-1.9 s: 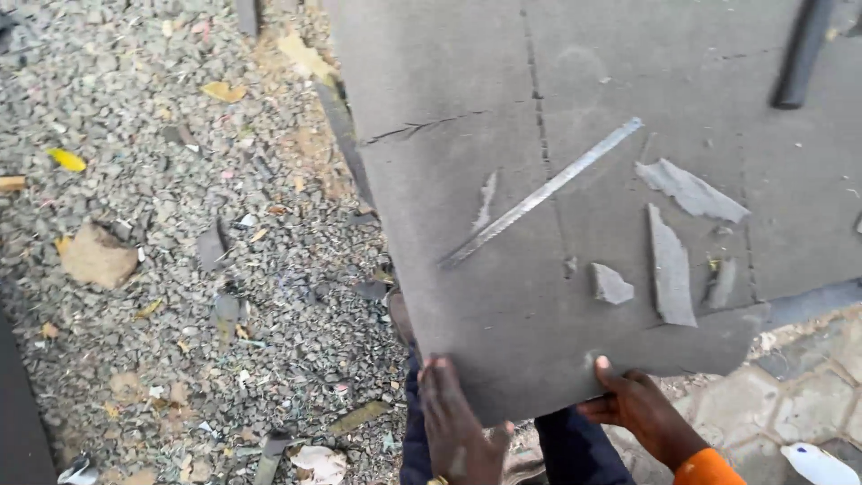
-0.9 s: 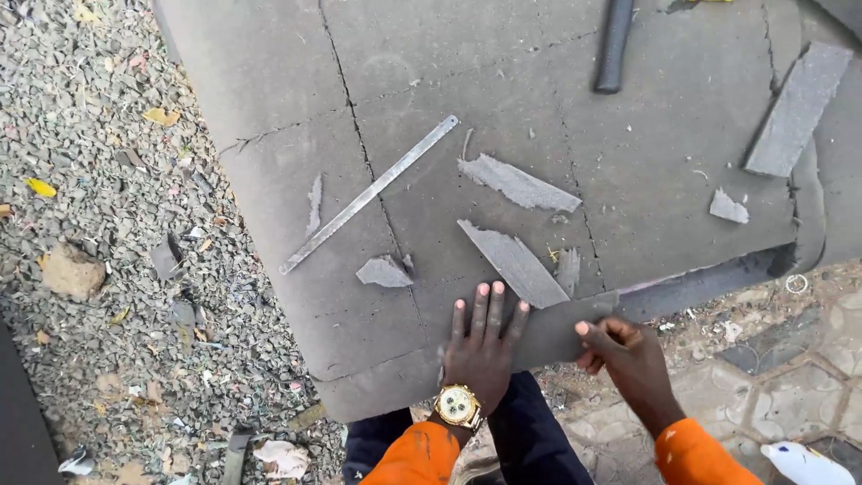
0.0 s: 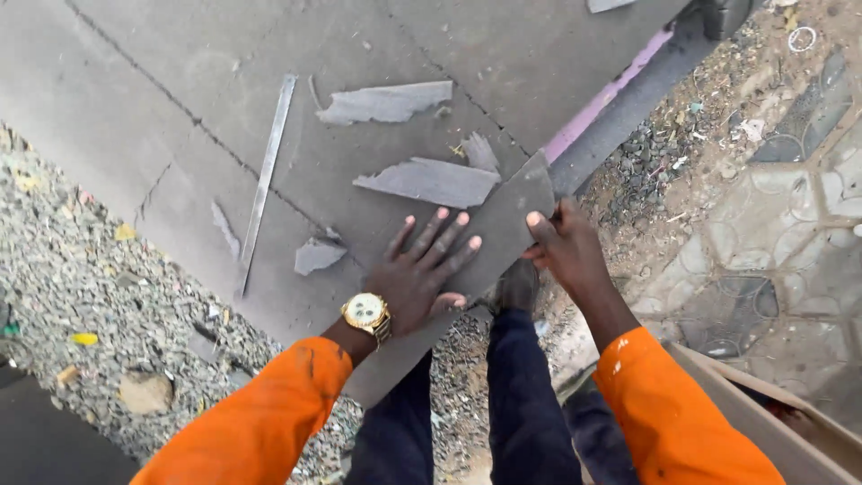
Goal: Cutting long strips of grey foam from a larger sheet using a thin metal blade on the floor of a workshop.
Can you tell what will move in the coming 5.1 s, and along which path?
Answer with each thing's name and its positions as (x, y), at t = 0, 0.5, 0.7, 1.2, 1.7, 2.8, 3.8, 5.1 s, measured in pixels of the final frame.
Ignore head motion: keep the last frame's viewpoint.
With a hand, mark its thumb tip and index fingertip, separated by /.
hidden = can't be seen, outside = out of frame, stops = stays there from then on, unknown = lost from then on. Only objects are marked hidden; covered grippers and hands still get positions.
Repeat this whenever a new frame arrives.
thin metal hacksaw blade: (267, 185) (267, 185) (267, 185) (267, 185) (267, 185) (500, 206) (505, 233) (493, 292)
grey foam strip: (451, 276) (461, 276) (449, 274) (455, 274) (460, 267) (432, 285) (446, 278) hidden
left hand: (468, 299)/(478, 237) (472, 300)/(481, 241) (473, 310)/(483, 243) (473, 306)/(484, 245) (473, 295)/(485, 241) (494, 282)/(475, 227) (501, 266)/(469, 223) outside
right hand: (534, 208)/(540, 206) (491, 309)/(497, 305) (450, 297)/(447, 286) (443, 299)/(430, 305) (496, 294)/(489, 299) (551, 261)/(571, 264) (567, 278)/(576, 293) (535, 345)/(553, 354)

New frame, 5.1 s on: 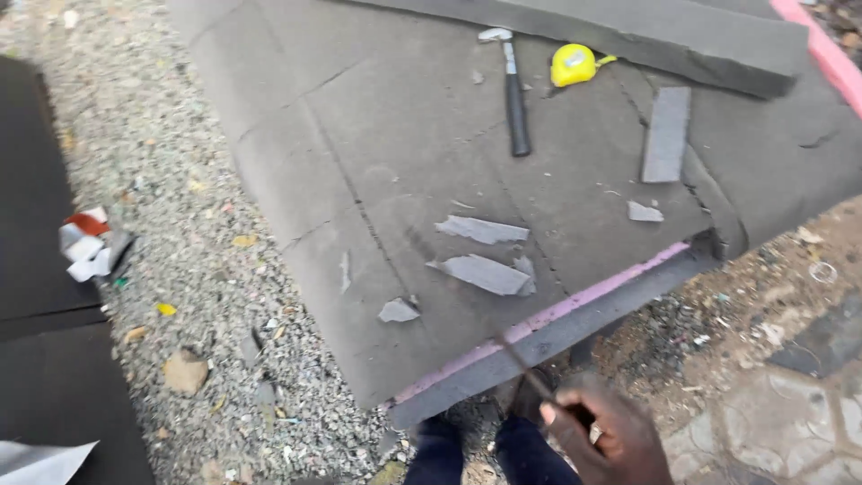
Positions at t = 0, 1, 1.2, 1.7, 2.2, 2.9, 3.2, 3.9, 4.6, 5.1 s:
thin metal hacksaw blade: (528, 373) (419, 239) (420, 236) (465, 241) (449, 265) (432, 242) (412, 218) (409, 209) (421, 236) (416, 216)
grey foam strip: hidden (300, 272) (339, 257) (337, 262) (334, 264) (323, 265) stops
left hand: (30, 270)/(33, 258) (414, 256)/(401, 211) (413, 257)/(400, 211) (413, 258)/(400, 212) (413, 260)/(402, 213) (423, 258)/(399, 210) (414, 256)/(397, 212) stops
right hand: (547, 412)/(556, 425) (425, 266)/(428, 274) (427, 267)/(431, 276) (463, 272)/(462, 275) (492, 229)/(485, 217) (439, 289)/(443, 304) (426, 264)/(431, 281) (427, 247)/(426, 264) (440, 290)/(440, 303) (435, 263)/(439, 274)

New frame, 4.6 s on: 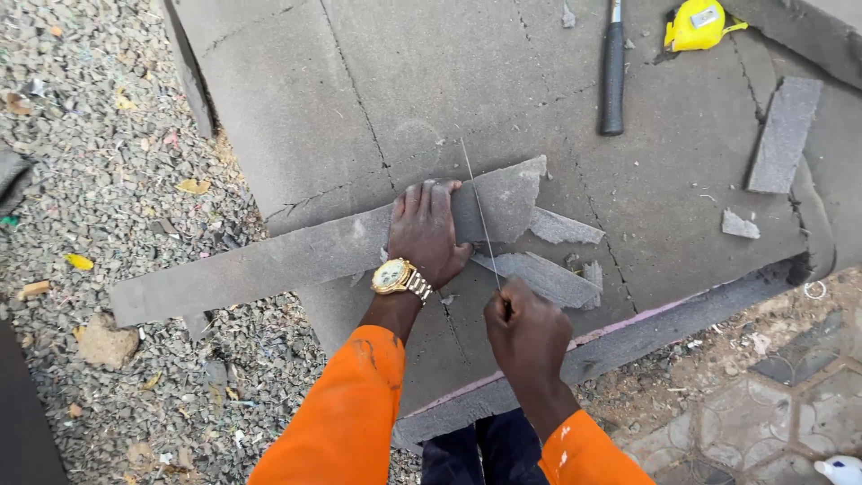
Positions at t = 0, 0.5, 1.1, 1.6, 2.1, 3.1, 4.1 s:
thin metal hacksaw blade: (482, 225) (476, 197) (476, 197) (479, 207) (497, 263) hidden (507, 186)
grey foam strip: (337, 247) (337, 247) (338, 249) (337, 247) (339, 248) (300, 258) (301, 264)
chunky grey foam offcut: hidden hidden hidden hidden hidden (558, 150) (738, 37)
right hand: (504, 300)/(508, 320) (495, 262)/(503, 279) (493, 261)/(498, 278) (501, 265)/(503, 281) (507, 317)/(515, 342) (586, 336)/(585, 353) (524, 316)/(544, 241)

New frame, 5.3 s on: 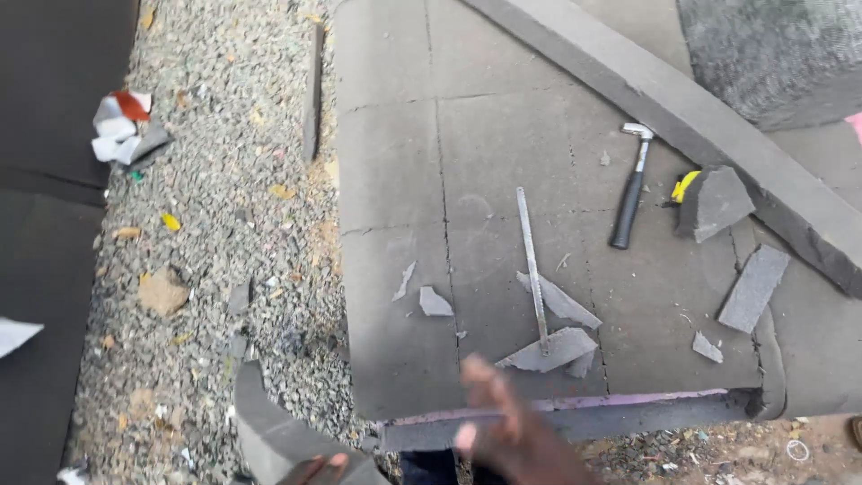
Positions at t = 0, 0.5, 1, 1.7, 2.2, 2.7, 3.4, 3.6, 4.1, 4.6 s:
grey foam strip: hidden (326, 470) outside outside (449, 475) (437, 480) (442, 450) (437, 444) (435, 443) (430, 436)
right hand: (456, 434)/(467, 361) outside/(381, 480) outside outside/(497, 483) outside/(525, 468) unknown

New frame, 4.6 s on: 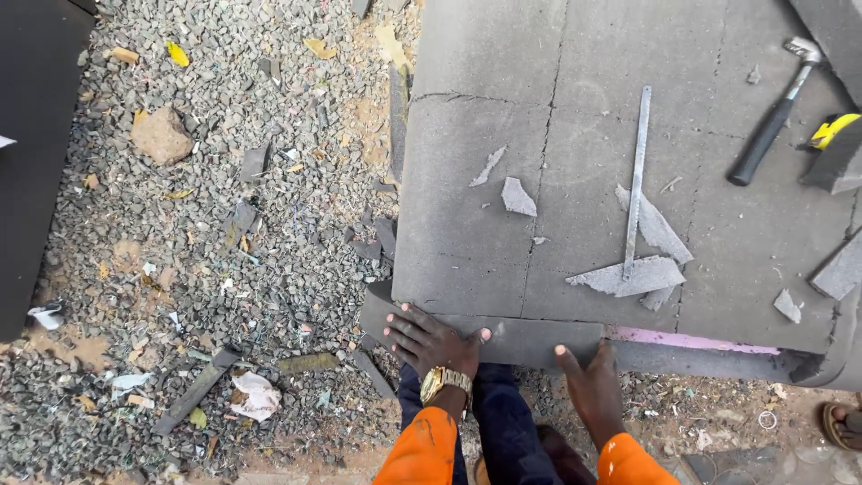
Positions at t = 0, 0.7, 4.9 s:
grey foam strip: (485, 337) (511, 394) (325, 232)
long grey foam strip: (828, 38) (828, 38) (557, 46)
left hand: (497, 329)/(402, 307) (490, 471)/(493, 365) (403, 215)/(368, 66)
right hand: (563, 345)/(578, 354) (612, 403)/(591, 362) unknown

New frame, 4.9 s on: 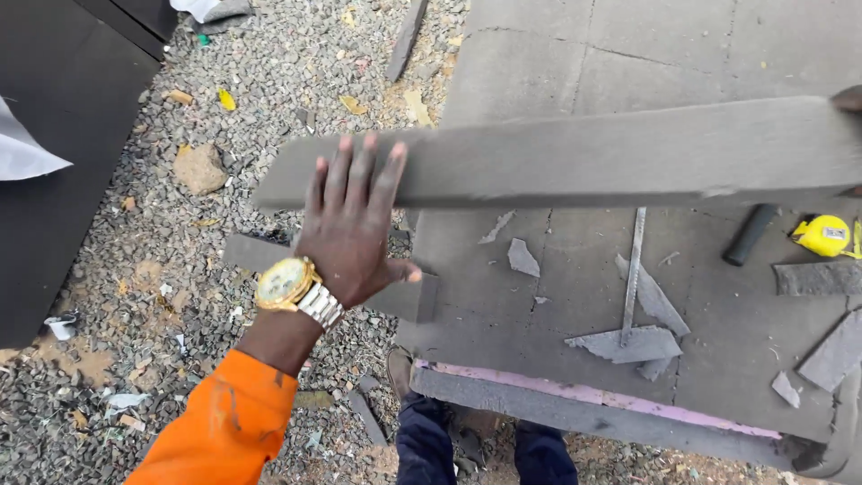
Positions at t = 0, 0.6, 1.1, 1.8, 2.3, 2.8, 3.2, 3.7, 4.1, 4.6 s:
thin metal hacksaw blade: (634, 263) (634, 263) (658, 229) (694, 239) (660, 265) (656, 245) (651, 261) (653, 255) (651, 229) (652, 227)
long grey foam strip: (566, 162) (388, 177) (374, 221) (382, 196) (483, 225) (452, 219) (453, 221) (450, 220) (462, 220) (459, 219)
chunky grey foam offcut: (818, 279) (818, 279) (818, 279) (818, 279) (818, 279) (818, 279) (818, 279) (818, 279) (818, 279) outside
left hand: (420, 278)/(405, 153) (401, 180)/(371, 143) (396, 215)/(418, 230) (562, 223)/(550, 181) (605, 288)/(623, 223) (612, 274)/(627, 209) stops

